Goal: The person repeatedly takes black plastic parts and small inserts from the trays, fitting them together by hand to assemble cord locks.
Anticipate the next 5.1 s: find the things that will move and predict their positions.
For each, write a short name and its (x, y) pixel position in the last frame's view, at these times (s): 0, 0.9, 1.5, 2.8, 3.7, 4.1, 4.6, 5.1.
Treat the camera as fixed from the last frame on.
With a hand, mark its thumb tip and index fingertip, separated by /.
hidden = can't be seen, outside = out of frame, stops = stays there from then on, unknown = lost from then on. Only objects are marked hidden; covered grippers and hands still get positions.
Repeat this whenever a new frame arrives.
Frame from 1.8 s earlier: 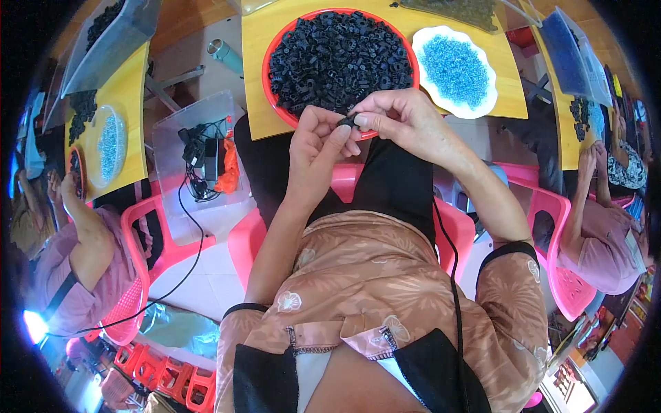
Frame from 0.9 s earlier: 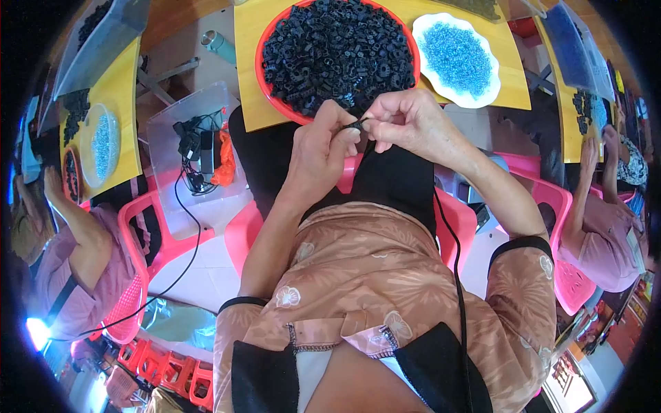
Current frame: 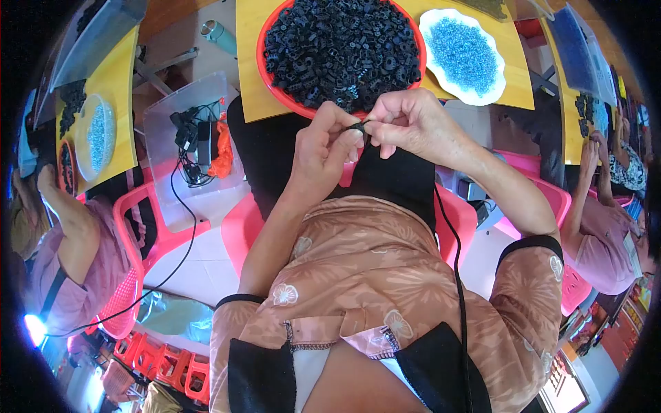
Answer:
black plastic cord lock: (358, 126) (378, 132) hidden hidden hidden hidden hidden hidden
black plastic cord lock body: hidden hidden hidden (339, 88) (339, 95) (347, 90) (342, 89) (351, 100)
small translucent blue insert: hidden hidden hidden hidden (354, 69) (359, 75) (363, 80) (358, 99)
left hand: (355, 133)/(353, 131) (376, 138)/(374, 131) (349, 123)/(355, 121) (329, 94)/(327, 84) (334, 91)/(340, 85) (339, 90)/(344, 77) (334, 92)/(335, 78) (341, 102)/(343, 91)
right hand: (372, 131)/(373, 136) (391, 136)/(394, 136) outside (345, 97)/(341, 80) (363, 72)/(359, 64) (370, 76)/(364, 64) (374, 85)/(369, 73) (365, 104)/(362, 97)

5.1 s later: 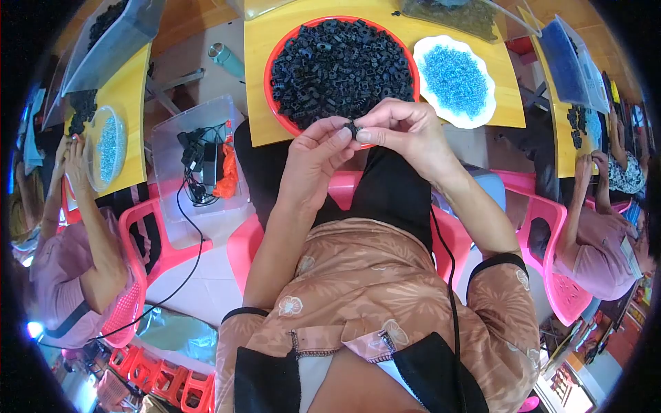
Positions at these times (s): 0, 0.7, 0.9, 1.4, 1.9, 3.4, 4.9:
black plastic cord lock body: (351, 129) (344, 129) (343, 132) (331, 127) (337, 123) hidden hidden
left hand: (342, 131)/(343, 121) (342, 134)/(340, 127) (342, 136)/(337, 128) (325, 133)/(326, 123) (331, 127)/(333, 117) (348, 138)/(340, 125) (325, 134)/(323, 126)
right hand: (364, 134)/(360, 127) (356, 134)/(354, 119) (355, 145)/(354, 126) (354, 62)/(345, 52) (360, 115)/(348, 109) (430, 38)/(429, 35) (367, 122)/(367, 118)

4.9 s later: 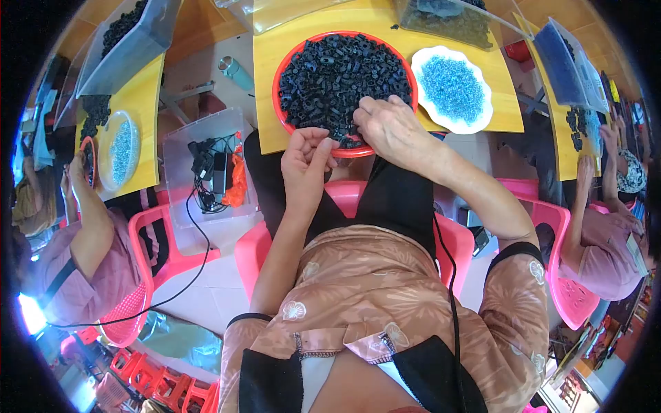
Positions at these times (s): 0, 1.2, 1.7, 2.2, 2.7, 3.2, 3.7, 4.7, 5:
small translucent blue insert: hidden hidden (371, 98) (378, 101) (378, 85) (352, 112) (340, 118) hidden hidden
black plastic cord lock body: hidden hidden hidden hidden (353, 78) (344, 114) (333, 119) (336, 134) (342, 151)
left hand: (328, 140)/(326, 133) (321, 122)/(326, 124) (340, 110)/(338, 104) (332, 62)/(326, 54) (353, 85)/(351, 71) (342, 119)/(341, 104) (324, 119)/(329, 106) (337, 141)/(332, 120) (341, 157)/(334, 138)
right hand: (367, 129)/(368, 125) (357, 130)/(362, 127) (379, 103)/(377, 97) (387, 103)/(381, 98) (390, 89)/(381, 76) (364, 113)/(356, 93) (354, 118)/(345, 95) (351, 129)/(342, 108) (354, 155)/(344, 130)

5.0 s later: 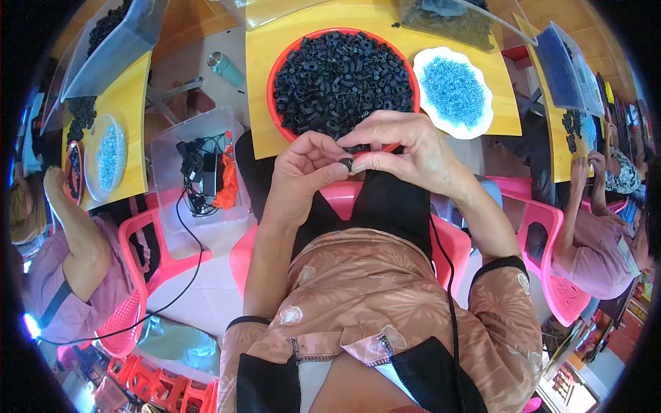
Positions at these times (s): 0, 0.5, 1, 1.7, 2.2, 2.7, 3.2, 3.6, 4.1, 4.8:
black plastic cord lock body: (346, 163) (340, 148) (330, 142) (342, 139) (346, 146) (345, 148) (347, 157) (367, 174) hidden hidden
black plastic cord lock plunger: hidden hidden hidden (353, 137) (358, 146) (351, 147) (353, 155) hidden hidden hidden
left hand: (344, 168)/(337, 148) (332, 149)/(339, 142) (321, 145)/(328, 138) (338, 144)/(341, 134) (345, 150)/(346, 142) (343, 151)/(343, 148) (344, 159)/(347, 154) (365, 177)/(367, 170) (358, 165)/(359, 150) (336, 157)/(338, 153)
right hand: (360, 168)/(349, 142) (355, 142)/(351, 132) (367, 73)/(375, 69) (361, 138)/(355, 128) (369, 147)/(361, 124) (362, 149)/(366, 126) (361, 157)/(380, 140) (375, 178)/(380, 161) (440, 68)/(440, 50) (376, 115)/(372, 112)

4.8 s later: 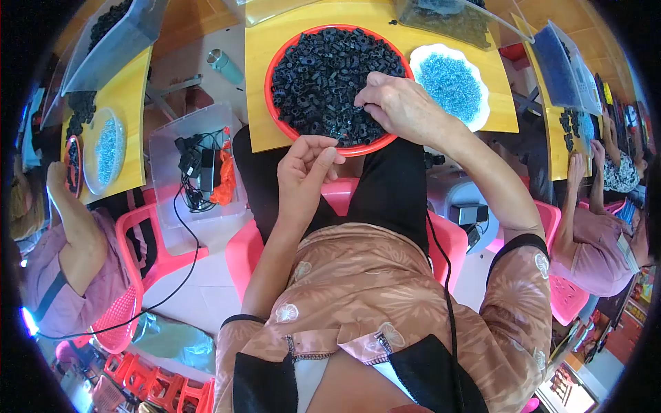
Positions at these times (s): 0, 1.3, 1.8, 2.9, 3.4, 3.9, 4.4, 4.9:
small translucent blue insert: hidden (395, 127) (395, 120) (353, 147) hidden hidden hidden hidden
black plastic cord lock body: hidden hidden hidden (348, 146) (325, 132) (321, 125) (316, 124) (321, 127)
black plastic cord lock plunger: hidden hidden hidden hidden hidden (361, 66) (323, 119) (329, 126)
left hand: (332, 148)/(334, 144) (340, 100)/(336, 100) (322, 66)/(314, 56) (342, 148)/(348, 132) (316, 136)/(321, 123) (315, 133)/(318, 117) (313, 128)/(313, 114) (318, 130)/(317, 119)
right hand: (372, 108)/(368, 105) (404, 133)/(405, 123) (405, 126)/(406, 117) (361, 138)/(367, 138) (374, 58)/(376, 52) (368, 71)/(364, 63) (332, 119)/(325, 110) (335, 124)/(330, 121)

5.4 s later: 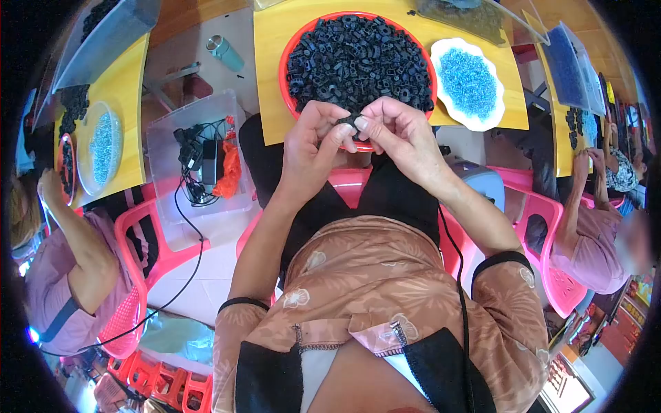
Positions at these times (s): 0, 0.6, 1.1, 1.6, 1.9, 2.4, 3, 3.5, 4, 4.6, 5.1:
black plastic cord lock body: (348, 122) (358, 132) (366, 138) (377, 158) (400, 113) hidden hidden hidden hidden hidden hidden
black plastic cord lock plunger: (355, 120) (367, 129) (372, 136) hidden hidden hidden hidden hidden hidden hidden hidden
black plastic cord lock body: hidden hidden hidden hidden hidden hidden (378, 49) (334, 112) stops
left hand: (347, 127)/(345, 117) (357, 136)/(360, 128) (358, 142)/(362, 135) (369, 155)/(377, 146) (372, 151)/(365, 118) (339, 123)/(332, 107) (336, 120)/(331, 108) (333, 117)/(329, 96) (333, 115)/(334, 99) stops
right hand: (363, 124)/(363, 128) (376, 132)/(373, 138) (380, 142)/(384, 149) (384, 156)/(385, 156) (415, 114)/(411, 116) (399, 41)/(400, 30) (381, 56)/(383, 43) (377, 110)/(376, 98) (379, 123)/(384, 116) (376, 120)/(382, 119) (392, 100)/(398, 97)

